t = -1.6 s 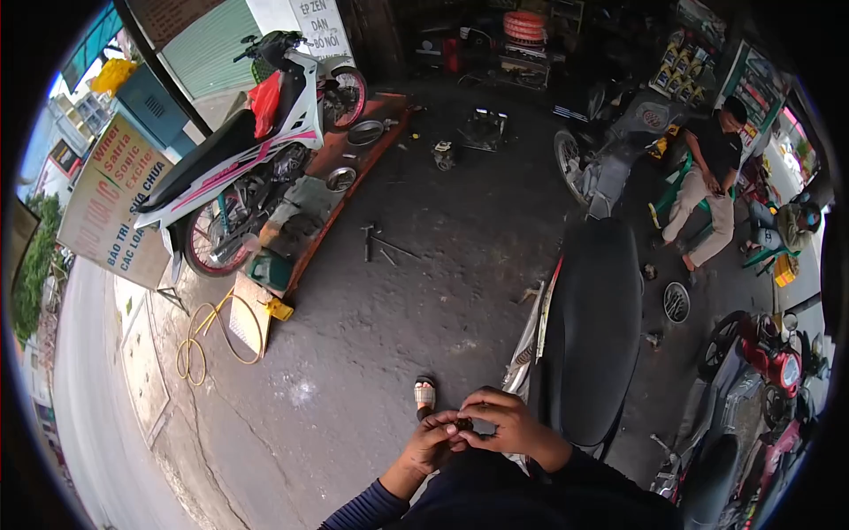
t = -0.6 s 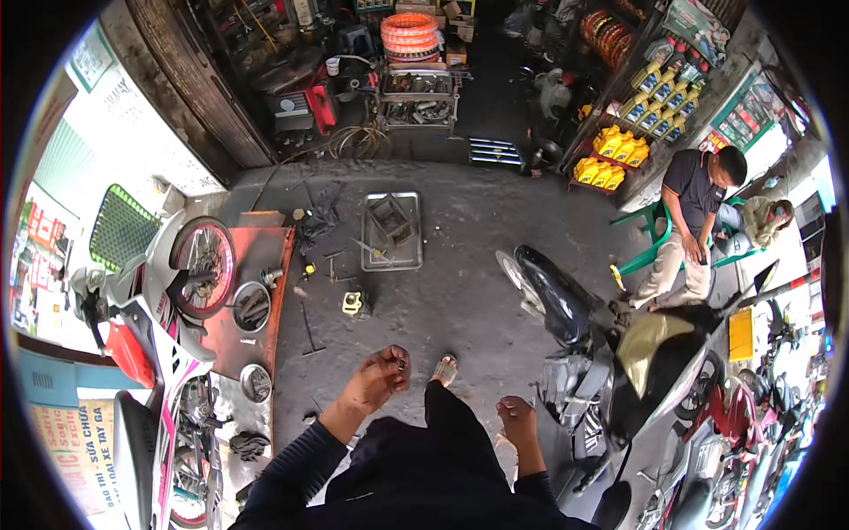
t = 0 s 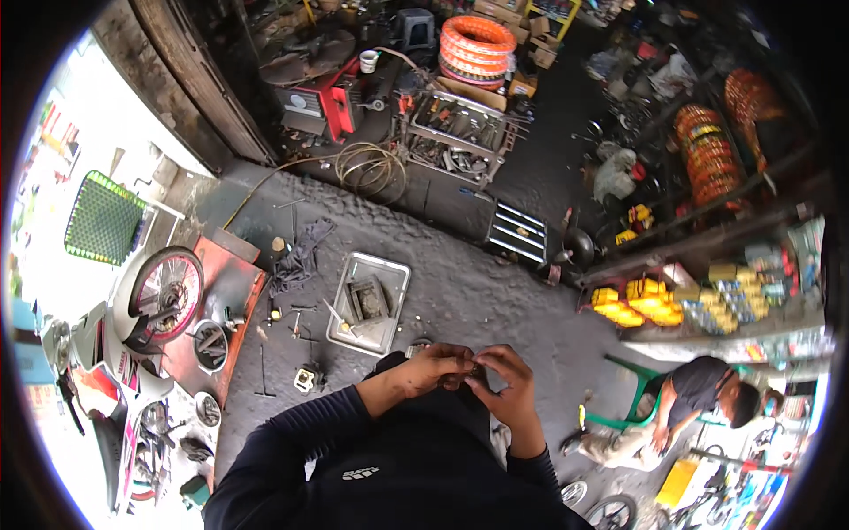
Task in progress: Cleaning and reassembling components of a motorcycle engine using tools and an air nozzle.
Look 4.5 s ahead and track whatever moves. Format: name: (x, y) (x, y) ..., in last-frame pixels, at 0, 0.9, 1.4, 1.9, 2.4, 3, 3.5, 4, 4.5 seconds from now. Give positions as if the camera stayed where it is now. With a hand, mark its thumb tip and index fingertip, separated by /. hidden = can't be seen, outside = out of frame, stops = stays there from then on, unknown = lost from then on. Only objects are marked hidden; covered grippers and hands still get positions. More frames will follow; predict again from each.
small metal engine part: (474, 366) (378, 179) (362, 189) (374, 142) (364, 174) (346, 174) (345, 185) (349, 188) (358, 196)
red air blow gun with hose: hidden hidden hidden (366, 160) (364, 148) (378, 127) (378, 165) (387, 164) (391, 170)
left hand: (468, 362)/(472, 363) (379, 175)/(380, 176) (360, 186)/(364, 190) (373, 141)/(374, 141) (362, 166)/(363, 169) (341, 177)/(345, 172) (338, 187)/(346, 184) (344, 190)/(352, 185) (351, 199)/(357, 194)
right hand: (471, 382)/(479, 359) (445, 147)/(449, 149) (345, 179)/(348, 176) (398, 134)/(407, 148) (362, 146)/(367, 148) (367, 129)/(363, 137) (369, 153)/(370, 157) (381, 155)/(381, 158) (382, 163)/(385, 163)

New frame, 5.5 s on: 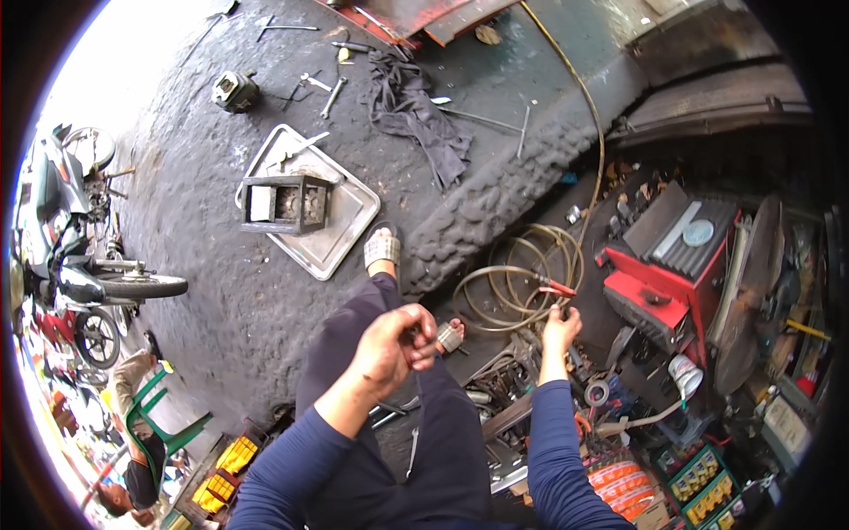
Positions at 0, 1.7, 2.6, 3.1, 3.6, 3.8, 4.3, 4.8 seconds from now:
small metal engine part: (415, 334) hidden hidden hidden (361, 111) (348, 83) (400, 133) (466, 203)
red air blow gun with hose: (558, 290) (575, 213) stops
dark grey rag: (415, 115) outside outside stops
left hand: (417, 308)/(425, 331) (500, 192)/(510, 208) (385, 421)/(380, 416) (401, 439)/(390, 433) (342, 106)/(368, 97) (328, 87)/(353, 74) (364, 76)/(374, 78) (468, 201)/(469, 197)
right hand: (555, 304)/(574, 308) outside (485, 431)/(488, 431) (485, 444)/(486, 445) (399, 31)/(404, 31) (376, 21)/(380, 20) (377, 22)/(383, 22) (471, 203)/(478, 197)

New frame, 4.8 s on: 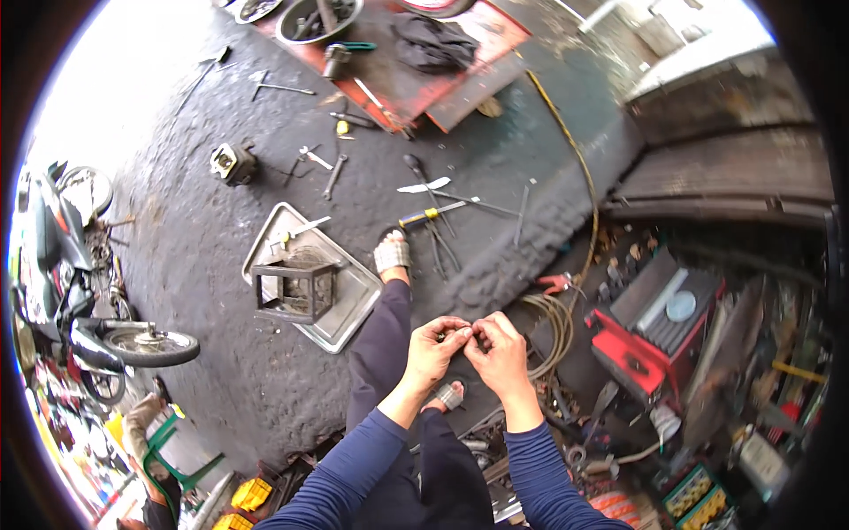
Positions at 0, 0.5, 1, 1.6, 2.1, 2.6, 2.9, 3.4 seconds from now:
small metal engine part: (467, 334) (486, 447) (495, 514) (454, 499) (431, 397) (416, 361) (412, 364) (289, 389)
T-handle socket wrench: hidden (442, 388) (442, 388) (442, 388) (442, 388) (424, 379) (457, 395) (429, 479)
left hand: (469, 330)/(469, 324) (490, 473)/(490, 472) (497, 513)/(494, 512) (458, 499)/(458, 499) (436, 399)/(429, 398) (419, 357)/(412, 358) (410, 353)/(412, 354) (265, 363)/(282, 370)
right hand: (472, 336)/(478, 330) (470, 496)/(475, 494) (422, 519)/(430, 522) (449, 508)/(452, 508) (441, 393)/(433, 395) (425, 381)/(422, 381) (438, 423)/(437, 417) (524, 488)/(522, 475)

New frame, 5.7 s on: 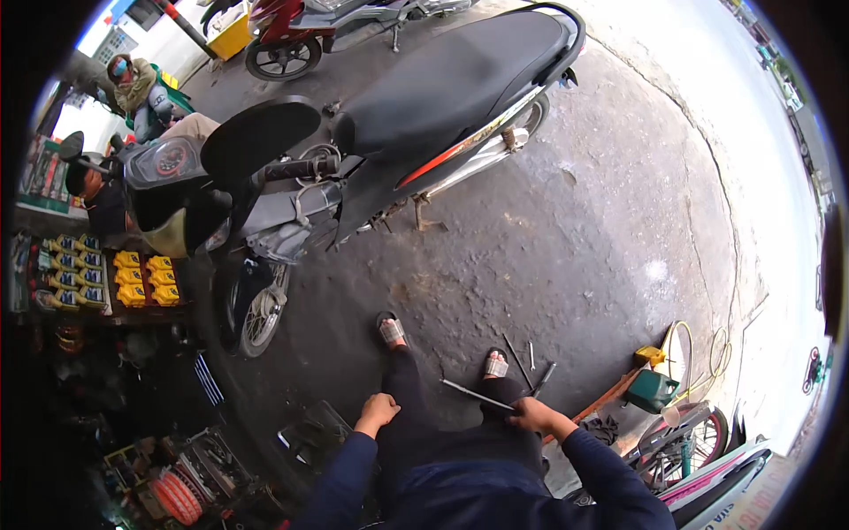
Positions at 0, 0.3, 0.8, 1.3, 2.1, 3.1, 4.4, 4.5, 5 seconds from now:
small metal engine part: hidden hidden (410, 268) (408, 257) (411, 267) (436, 433) hidden hidden hidden
T-handle socket wrench: (483, 397) (486, 305) (474, 263) (479, 256) stops
left hand: (399, 406)/(394, 404) (376, 403)/(375, 405) (411, 264)/(419, 259) (406, 251)/(412, 244) (414, 264)/(417, 262) (421, 435)/(427, 428) (314, 509)/(317, 508) (323, 508)/(325, 506) (343, 511)/(341, 510)
right hand: (511, 421)/(515, 414) (504, 317)/(510, 320) (490, 266)/(491, 266) (430, 247)/(430, 241) (524, 304)/(525, 298) (423, 317)/(421, 315) (269, 384)/(270, 382) (270, 425)/(271, 422) (322, 510)/(319, 510)

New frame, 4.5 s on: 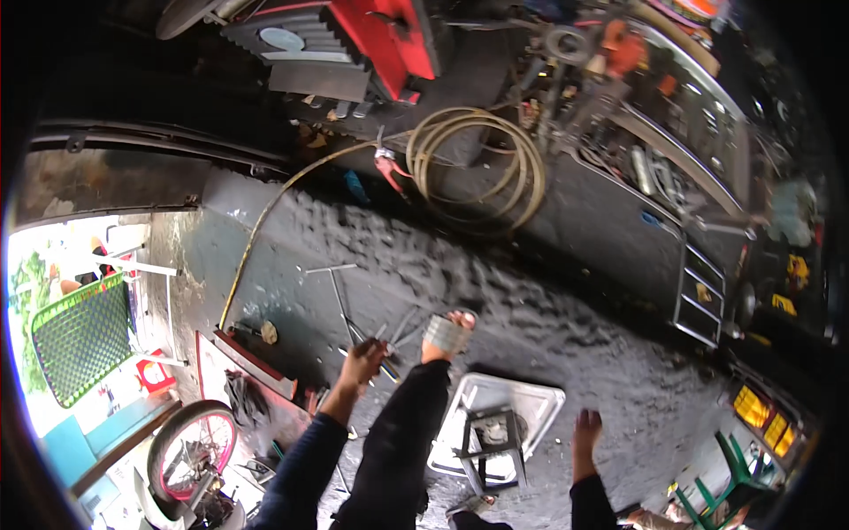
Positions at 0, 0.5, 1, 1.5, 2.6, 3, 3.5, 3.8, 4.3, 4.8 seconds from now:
red air blow gun with hose: (389, 168) (356, 151) hidden hidden outside hidden outside outside outside outside
dark grey rag: (247, 400) (247, 400) (247, 400) (247, 400) (265, 479) outside outside outside outside outside
left hand: (380, 345)/(383, 356) (348, 346)/(353, 355) (287, 463)/(284, 465) outside (234, 483)/(229, 486) outside outside outside outside outside
right hand: (576, 413)/(578, 416) (384, 181)/(388, 169) (553, 378)/(584, 384) outside outside outside outside outside outside outside

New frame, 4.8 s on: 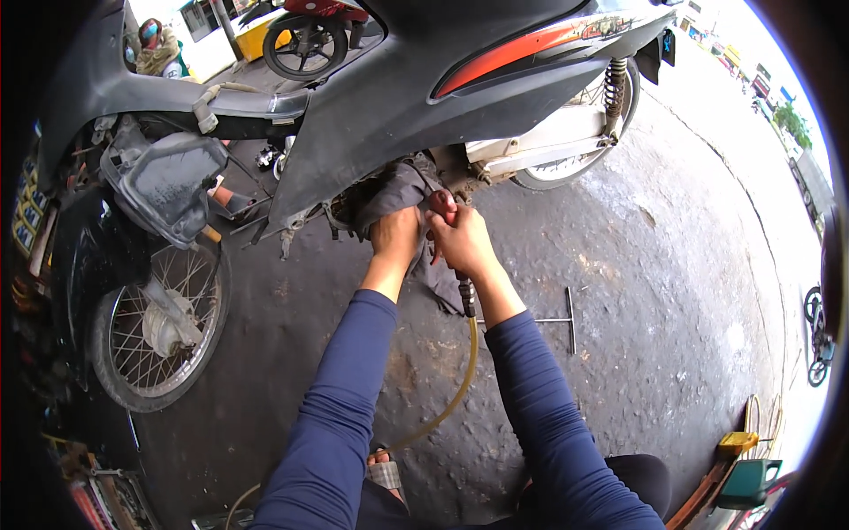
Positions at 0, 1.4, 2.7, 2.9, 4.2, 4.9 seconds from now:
red air blow gun with hose: (443, 209) (432, 207) (434, 209) (441, 210) hidden (547, 407)
dark grey rag: (405, 199) (391, 184) (390, 190) (395, 181) (441, 315) (432, 285)
left hand: (418, 198)/(415, 192) (419, 177)/(414, 172) (413, 188)/(415, 195) (415, 181)/(415, 182) (398, 282)/(412, 265) (443, 237)/(440, 244)
right hand: (434, 213)/(444, 222) (431, 216)/(444, 221) (425, 220)/(436, 225) (436, 224)/(447, 228) (501, 320)/(513, 299) (434, 201)/(424, 180)

